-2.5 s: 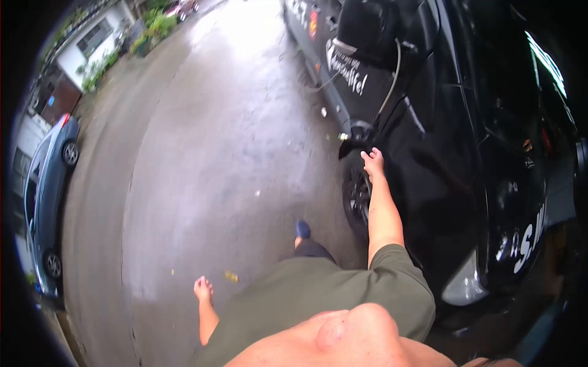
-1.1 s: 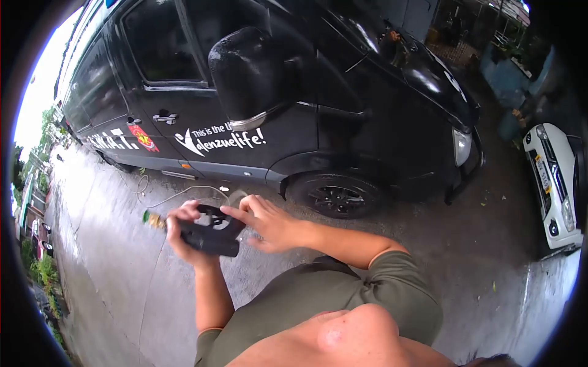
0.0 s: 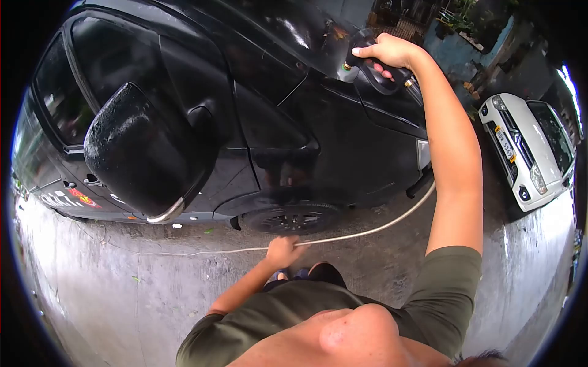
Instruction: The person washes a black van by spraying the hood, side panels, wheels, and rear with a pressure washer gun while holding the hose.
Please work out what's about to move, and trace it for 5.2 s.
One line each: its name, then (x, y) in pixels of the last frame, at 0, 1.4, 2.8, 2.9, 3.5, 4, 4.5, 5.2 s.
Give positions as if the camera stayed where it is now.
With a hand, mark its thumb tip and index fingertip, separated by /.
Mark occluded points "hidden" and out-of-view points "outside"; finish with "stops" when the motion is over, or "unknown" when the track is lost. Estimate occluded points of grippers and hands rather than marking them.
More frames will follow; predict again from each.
black pressure washer gun: (377, 64) (380, 62) (459, 85) (460, 84) (442, 66) (354, 55) (355, 30) (348, 46)
long beige pressure hose: (340, 238) (359, 225) (418, 229) (418, 226) (394, 225) (370, 214) (362, 205) (368, 215)
left hand: (309, 247)/(296, 249) (336, 229)/(321, 230) (339, 78)/(341, 79) (341, 76)/(340, 79) (378, 118)/(367, 108) (326, 224)/(317, 228) (316, 207)/(302, 212) (310, 203)/(291, 204)
right hand: (353, 51)/(374, 62) (362, 54)/(383, 62) (470, 75)/(455, 77) (472, 75)/(456, 77) (442, 54)/(432, 59) (342, 49)/(351, 51) (339, 27)/(349, 32) (332, 49)/(346, 52)

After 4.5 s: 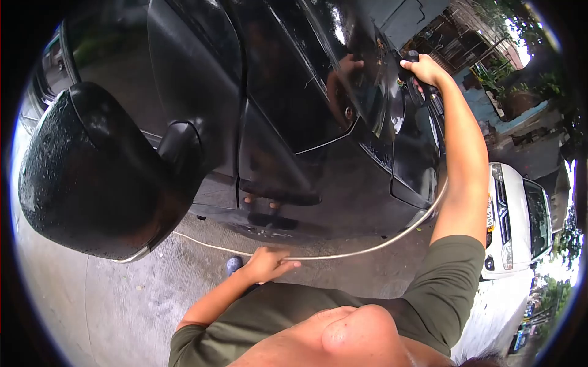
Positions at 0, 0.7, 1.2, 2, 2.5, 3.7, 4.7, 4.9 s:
black pressure washer gun: (416, 75) (410, 101) (414, 114) (414, 254) (430, 292) (389, 272) (362, 337) (329, 340)
long beige pressure hose: (340, 256) (334, 274) (313, 289) (319, 310) (354, 340) (323, 326) outside outside
left hand: (298, 266)/(280, 264) (295, 272)/(273, 263) (284, 283)/(264, 272) (271, 294)/(256, 288) (309, 332)/(295, 330) (265, 334)/(253, 339) (234, 353)/(226, 350) (218, 365)/(212, 364)
right hand: (401, 63)/(408, 73) (390, 96)/(402, 105) (389, 99)/(398, 107) (402, 270)/(420, 238) (421, 302)/(436, 282) (390, 268)/(391, 266) (361, 336)/(357, 339) (324, 341)/(328, 340)

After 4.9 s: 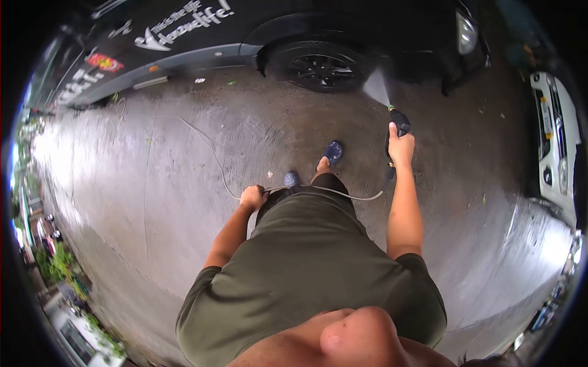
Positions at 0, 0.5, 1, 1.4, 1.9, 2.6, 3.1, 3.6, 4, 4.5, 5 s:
black pressure washer gun: (398, 127) (317, 96) (250, 51) (217, 60) (149, 76) (134, 94) (147, 94) (133, 96) (143, 92) (126, 95) (105, 79)
long beige pressure hose: (317, 187) (274, 174) (217, 157) (181, 168) (137, 150) (130, 142) (131, 126) (124, 120) (125, 123) (114, 122) (86, 116)
left hand: (268, 193)/(262, 195) (241, 202)/(237, 211) (196, 199)/(198, 208) (169, 231)/(177, 234) (129, 192)/(136, 198) (128, 177)/(130, 182) (126, 152)/(127, 155) (122, 145)/(122, 148) (117, 150)/(117, 152) (108, 147)/(108, 151) (77, 113)/(78, 114)
right hand: (392, 123)/(397, 132) (307, 97)/(318, 104) (246, 53)/(249, 63) (211, 62)/(220, 70) (148, 82)/(154, 78) (133, 97)/(136, 92) (146, 95)/(149, 91) (134, 96)/(136, 93) (142, 93)/(144, 89) (126, 97)/(129, 92) (103, 83)/(107, 80)

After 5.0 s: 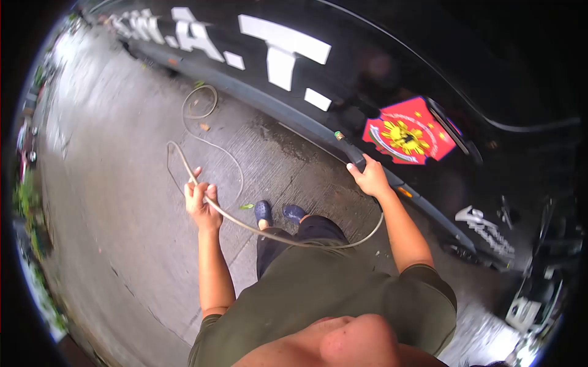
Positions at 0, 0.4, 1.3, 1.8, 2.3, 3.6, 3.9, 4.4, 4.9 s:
black pressure washer gun: (355, 156) (414, 248) (473, 234) (464, 240) (361, 232) (477, 227) (485, 224) (460, 195) (564, 251)
long beige pressure hose: (280, 239) (296, 248) (308, 263) (278, 233) (239, 230) (313, 273) (304, 285) (291, 304) (277, 312)
left hand: (214, 183)/(210, 185) (257, 205)/(252, 197) (258, 195)/(248, 191) (257, 201)/(248, 194) (278, 229)/(268, 228) (251, 236)/(243, 228) (251, 244)/(245, 236) (236, 271)/(229, 266) (213, 272)/(210, 266)
right hand: (349, 167)/(359, 165) (404, 251)/(409, 259) (460, 237)/(458, 245) (449, 242)/(455, 238) (355, 238)/(364, 232) (459, 232)/(461, 239) (470, 230)/(474, 232) (444, 212)/(452, 207) (558, 253)/(553, 247)

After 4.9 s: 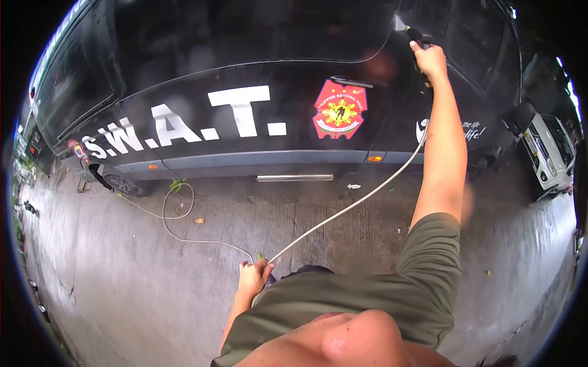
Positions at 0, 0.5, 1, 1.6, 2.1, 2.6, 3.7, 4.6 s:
black pressure washer gun: (418, 40) outside outside outside hidden outside hidden (85, 34)
long beige pressure hose: (335, 216) (350, 147) (362, 127) (314, 106) (193, 107) (140, 138) (114, 110) (120, 138)
left hand: (272, 266)/(267, 267) (272, 231)/(268, 230) (280, 234)/(274, 240) (248, 226)/(246, 232) (188, 235)/(198, 240) (188, 254)/(193, 261) (164, 228)/(170, 238) (138, 216)/(136, 223)
right hand: (411, 43)/(419, 49) outside outside outside outside outside unknown

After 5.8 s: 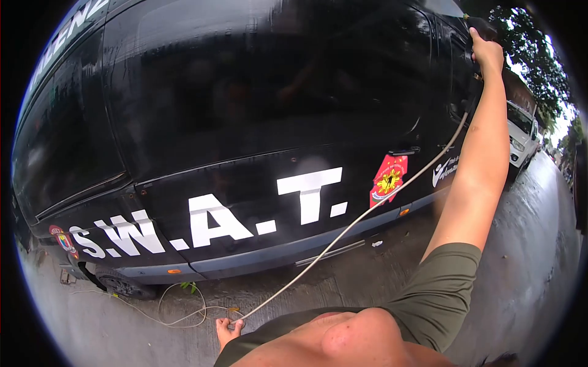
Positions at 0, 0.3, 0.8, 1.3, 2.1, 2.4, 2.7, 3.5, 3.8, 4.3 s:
black pressure washer gun: (481, 33) (502, 81) (500, 38) (499, 29) (461, 11) (453, 8) (446, 1) (451, 2) (453, 2) (487, 60)
long beige pressure hose: (340, 237) (362, 232) (376, 257) (389, 237) (436, 140) (434, 123) (434, 108) (430, 99) (434, 118) (451, 142)
left hand: (242, 322)/(233, 326) (250, 324)/(241, 328) (250, 328)/(241, 329) (266, 318)/(258, 318) (341, 230)/(333, 242) (373, 208)/(360, 212) (382, 186)/(376, 188) (387, 181)/(383, 182) (386, 189)/(381, 190) (381, 221)/(374, 222)
right hand: (469, 28)/(475, 51) (494, 75)/(495, 95) (488, 32)/(495, 55) (487, 22)/(493, 29) (461, 20)/(465, 19) (455, 13)/(457, 11) (449, 6)/(451, 4) outside (452, 6)/(459, 4) (482, 48)/(486, 48)

